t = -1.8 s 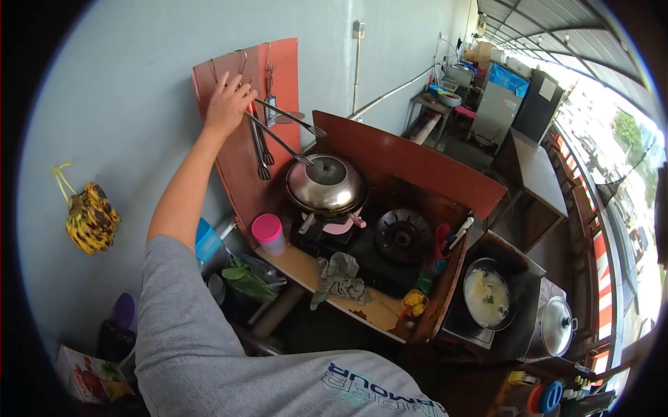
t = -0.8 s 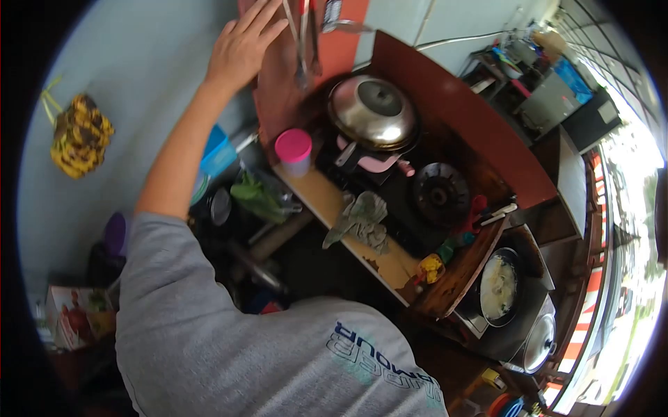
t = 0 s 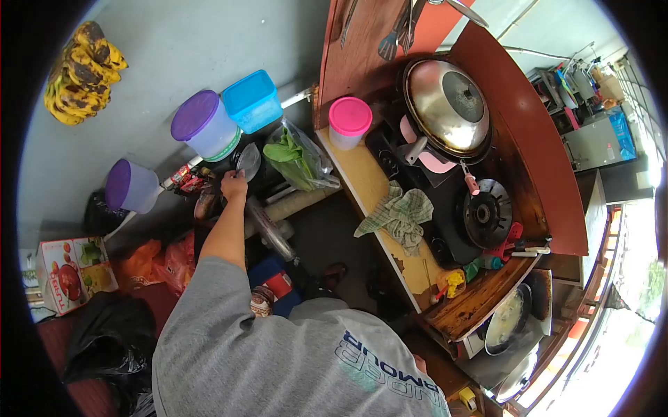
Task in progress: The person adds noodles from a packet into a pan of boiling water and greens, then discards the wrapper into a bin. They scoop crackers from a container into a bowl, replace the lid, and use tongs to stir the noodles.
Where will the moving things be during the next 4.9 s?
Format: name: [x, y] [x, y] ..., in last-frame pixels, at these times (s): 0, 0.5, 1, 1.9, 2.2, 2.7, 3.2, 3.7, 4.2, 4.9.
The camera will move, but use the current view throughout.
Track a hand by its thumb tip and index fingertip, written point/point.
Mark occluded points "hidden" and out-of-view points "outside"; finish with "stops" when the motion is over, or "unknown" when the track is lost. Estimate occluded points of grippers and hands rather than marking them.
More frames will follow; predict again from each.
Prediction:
round mesh strainer: [248, 163] [260, 168] [408, 310] outside outside outside outside [356, 416] [356, 415] [387, 391]
left hand: [243, 170]/[234, 172] [249, 166]/[249, 169] [395, 307]/[393, 300] outside [392, 416]/[396, 414] [383, 416]/[386, 414] [382, 410]/[385, 406] [357, 371]/[358, 365] [365, 346]/[368, 337] [481, 104]/[482, 89]
right hand: [408, 355]/[404, 354] [403, 354]/[400, 352] [403, 362]/[402, 361] outside outside outside outside outside [349, 416]/[342, 415] [379, 391]/[374, 394]

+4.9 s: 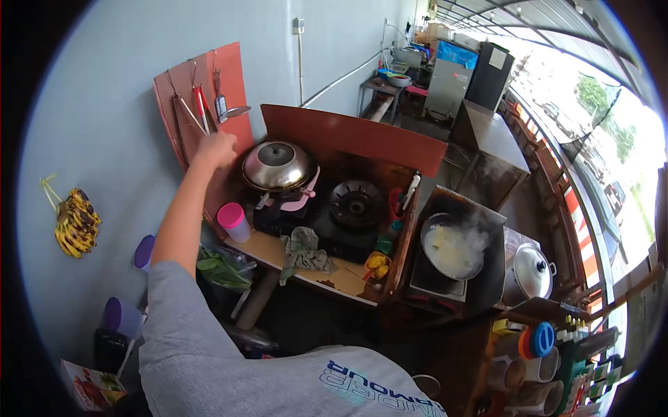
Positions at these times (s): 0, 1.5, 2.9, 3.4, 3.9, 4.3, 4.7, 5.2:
metal tongs: [195, 115] [202, 129] [440, 232] [447, 245] [443, 251] stops
round mesh strainer: [425, 386] [411, 364] outside outside outside outside outside outside
left hand: [231, 154]/[230, 148] [192, 100]/[192, 99] [431, 259]/[428, 251] [437, 271]/[446, 249] [429, 265]/[433, 252] [427, 267]/[430, 253] stops
right hand: [422, 393]/[421, 398] [408, 374]/[408, 380] outside outside outside outside outside outside

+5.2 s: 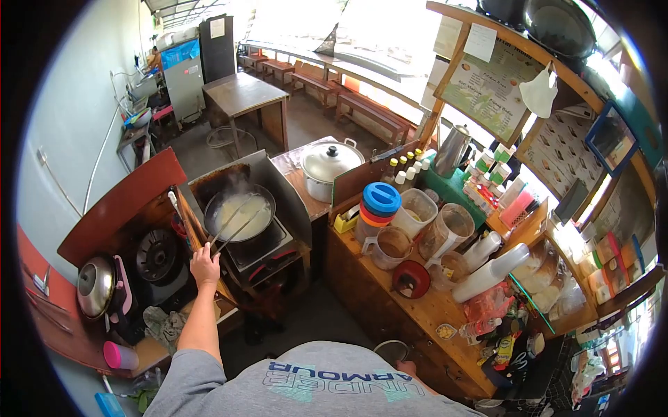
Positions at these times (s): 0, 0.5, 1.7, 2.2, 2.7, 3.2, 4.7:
metal tongs: [231, 227] [231, 229] [225, 231] [224, 232] [226, 231] [225, 231] [213, 224]
round mesh strainer: [391, 352] [393, 357] [390, 355] [389, 355] [388, 354] [389, 355] [324, 292]
left hand: [217, 255]/[207, 243] [218, 256]/[207, 242] [217, 254]/[206, 242] [217, 255]/[205, 242] [218, 254]/[205, 242] [217, 255]/[205, 242] [197, 231]/[193, 227]
right hand: [395, 361]/[398, 368] [398, 367]/[398, 372] [395, 365]/[398, 369] [394, 364]/[396, 369] [394, 365]/[396, 371] [393, 365]/[396, 370] [331, 304]/[327, 308]

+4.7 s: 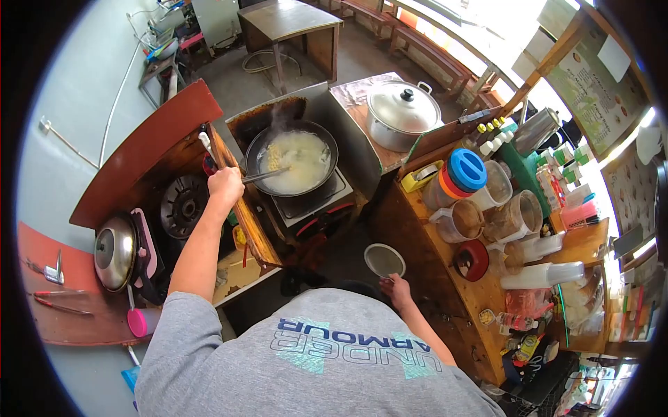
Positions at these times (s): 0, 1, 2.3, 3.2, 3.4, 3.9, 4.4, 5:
metal tongs: [261, 176] [263, 170] [258, 180] [275, 178] [292, 178] [269, 181] [250, 178] [267, 165]
round mesh strainer: [384, 261] [393, 276] [397, 295] stops
yellow noodles: [285, 160] [290, 164] [295, 171] [292, 165] [291, 161] [293, 163] [285, 165] [293, 165]
left hand: [240, 186]/[234, 181] [241, 182]/[232, 179] [242, 193]/[232, 190] [252, 185]/[253, 190] [273, 186]/[272, 190] [247, 188]/[248, 189] [222, 180]/[223, 182] [250, 152]/[250, 153]
right hand: [390, 275]/[384, 278] [399, 286]/[393, 290] [403, 301]/[399, 307] stops

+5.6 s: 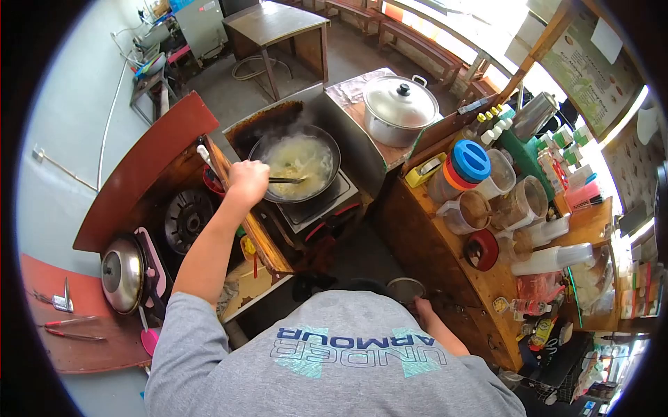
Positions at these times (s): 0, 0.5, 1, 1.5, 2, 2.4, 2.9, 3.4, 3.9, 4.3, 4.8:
metal tongs: [282, 180] [265, 192] [261, 176] [251, 187] [276, 187] [285, 185] [253, 206] [250, 191] [254, 179] [253, 184] [266, 184]
left hand: [258, 177]/[258, 179] [240, 198]/[239, 193] [242, 196]/[235, 195] [231, 207]/[225, 205] [255, 201]/[255, 202] [262, 199]/[261, 198] [241, 242]/[229, 229] [232, 209]/[230, 197] [235, 185]/[236, 181] [228, 189]/[233, 181] [243, 190]/[246, 183]

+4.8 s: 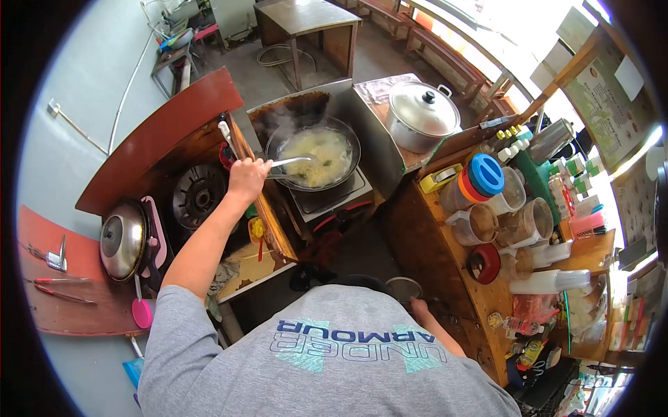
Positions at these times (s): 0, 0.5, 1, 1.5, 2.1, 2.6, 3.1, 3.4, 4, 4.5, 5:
metal tongs: [286, 168] [263, 156] [263, 178] [256, 176] [263, 164] [266, 159] [254, 162] stops
round mesh strainer: [402, 291] [404, 292] [402, 290] [401, 285] [411, 283] [441, 289] [455, 288] [449, 297] [451, 296] [449, 293] [446, 291]
left hand: [262, 170]/[267, 164] [232, 167]/[241, 153] [247, 207]/[242, 196] [255, 211]/[257, 207] [268, 207]/[260, 198] [273, 204]/[260, 196] [265, 206]/[251, 200] stops
right hand: [409, 297]/[407, 301] [410, 298]/[407, 303] [409, 296]/[408, 300] [407, 293]/[407, 296] [416, 293]/[416, 299] [450, 300]/[453, 302] [465, 296]/[468, 297] [461, 300]/[462, 299] stops

